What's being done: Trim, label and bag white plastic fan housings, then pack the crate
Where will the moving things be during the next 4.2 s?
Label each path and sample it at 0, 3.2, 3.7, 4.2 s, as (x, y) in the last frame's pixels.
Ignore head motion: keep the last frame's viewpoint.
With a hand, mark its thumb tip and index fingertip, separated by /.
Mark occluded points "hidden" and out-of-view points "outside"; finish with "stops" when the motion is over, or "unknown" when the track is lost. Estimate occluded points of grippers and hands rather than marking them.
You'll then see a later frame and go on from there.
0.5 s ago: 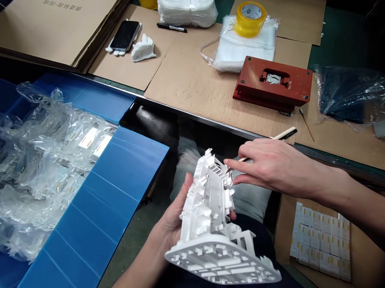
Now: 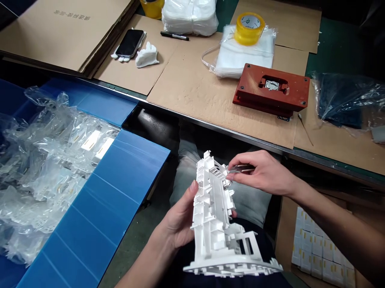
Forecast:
white plastic fan housing: (215, 220) (268, 196) (242, 196) (224, 190)
cream-handled trimming knife: (244, 168) hidden (327, 230) (250, 193)
metal plate with yellow strips: hidden hidden (325, 206) (233, 179)
left hand: (198, 179)/(229, 187) (253, 172)/(268, 173) (224, 165)/(253, 170) (216, 173)/(223, 166)

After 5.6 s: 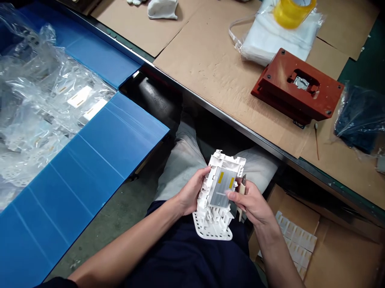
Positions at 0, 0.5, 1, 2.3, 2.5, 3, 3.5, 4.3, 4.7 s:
white plastic fan housing: (219, 194) (215, 192) (210, 195) (213, 198) (214, 198) (213, 198) (213, 197) (209, 196) (204, 183)
cream-handled trimming knife: (242, 198) (234, 203) (229, 204) (229, 208) (229, 209) (229, 209) (229, 207) (226, 202) (332, 169)
metal plate with yellow strips: (223, 188) (215, 187) (210, 191) (212, 194) (213, 195) (212, 195) (212, 193) (210, 190) (200, 167)
left hand: (212, 166)/(228, 175) (220, 206)/(207, 164) (218, 205)/(203, 166) (215, 208)/(205, 170) (217, 208)/(205, 170) (217, 207)/(204, 170) (218, 208)/(205, 169) (218, 204)/(203, 167) (212, 180)/(205, 162)
right hand: (226, 191)/(222, 180) (216, 196)/(217, 184) (213, 198)/(214, 188) (215, 203)/(215, 190) (215, 202)/(216, 192) (214, 202)/(215, 191) (214, 202)/(215, 191) (213, 198)/(212, 186) (309, 157)/(302, 152)

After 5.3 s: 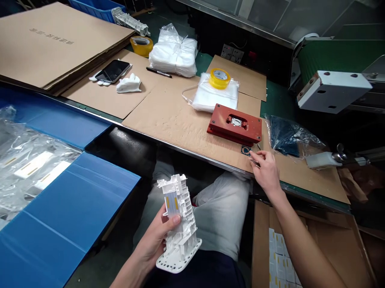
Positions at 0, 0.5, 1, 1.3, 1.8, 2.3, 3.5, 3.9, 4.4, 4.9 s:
white plastic fan housing: (179, 222) (185, 220) (194, 221) (190, 216) (190, 215) (189, 216) (193, 213) (195, 217) stops
cream-handled trimming knife: (260, 154) (249, 184) (228, 222) (237, 223) (215, 255) (225, 249) (224, 235) (222, 234) (222, 232) (223, 230)
metal plate with yellow strips: (172, 204) (177, 208) (189, 209) (191, 201) (191, 203) (191, 203) hidden hidden hidden hidden
dark blue square fan label: (246, 150) (235, 176) (213, 204) (215, 200) (192, 237) (190, 236) (200, 216) (198, 214) stops
left hand: (184, 213)/(179, 195) (190, 223)/(191, 196) (199, 231)/(196, 203) (201, 213)/(191, 197) (199, 210)/(189, 196) (200, 210)/(187, 195) (194, 218)/(189, 208) (197, 221)/(191, 213) stops
right hand: (250, 161)/(247, 154) (235, 181)/(233, 178) (212, 211)/(212, 208) (221, 212)/(216, 204) (204, 244)/(192, 225) (205, 244)/(197, 225) (211, 219)/(211, 232) (210, 217)/(210, 228) (208, 216)/(210, 227) (208, 215)/(212, 231)

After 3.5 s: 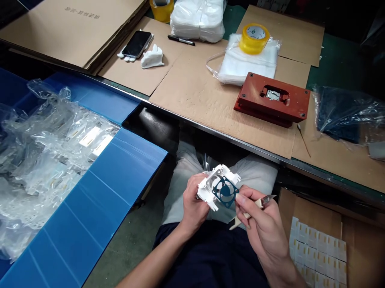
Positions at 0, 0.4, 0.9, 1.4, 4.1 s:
left hand: (218, 192)/(213, 183) (220, 195)/(215, 187) (220, 196)/(215, 187) (219, 195)/(216, 186) (198, 153)/(202, 158)

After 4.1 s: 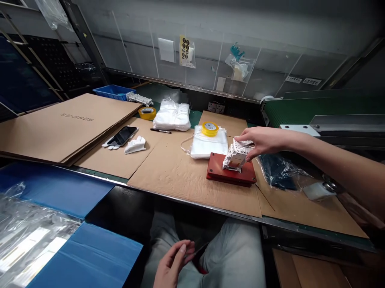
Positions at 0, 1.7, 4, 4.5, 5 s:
clear plastic bag: hidden hidden (207, 145) (213, 170) (225, 227)

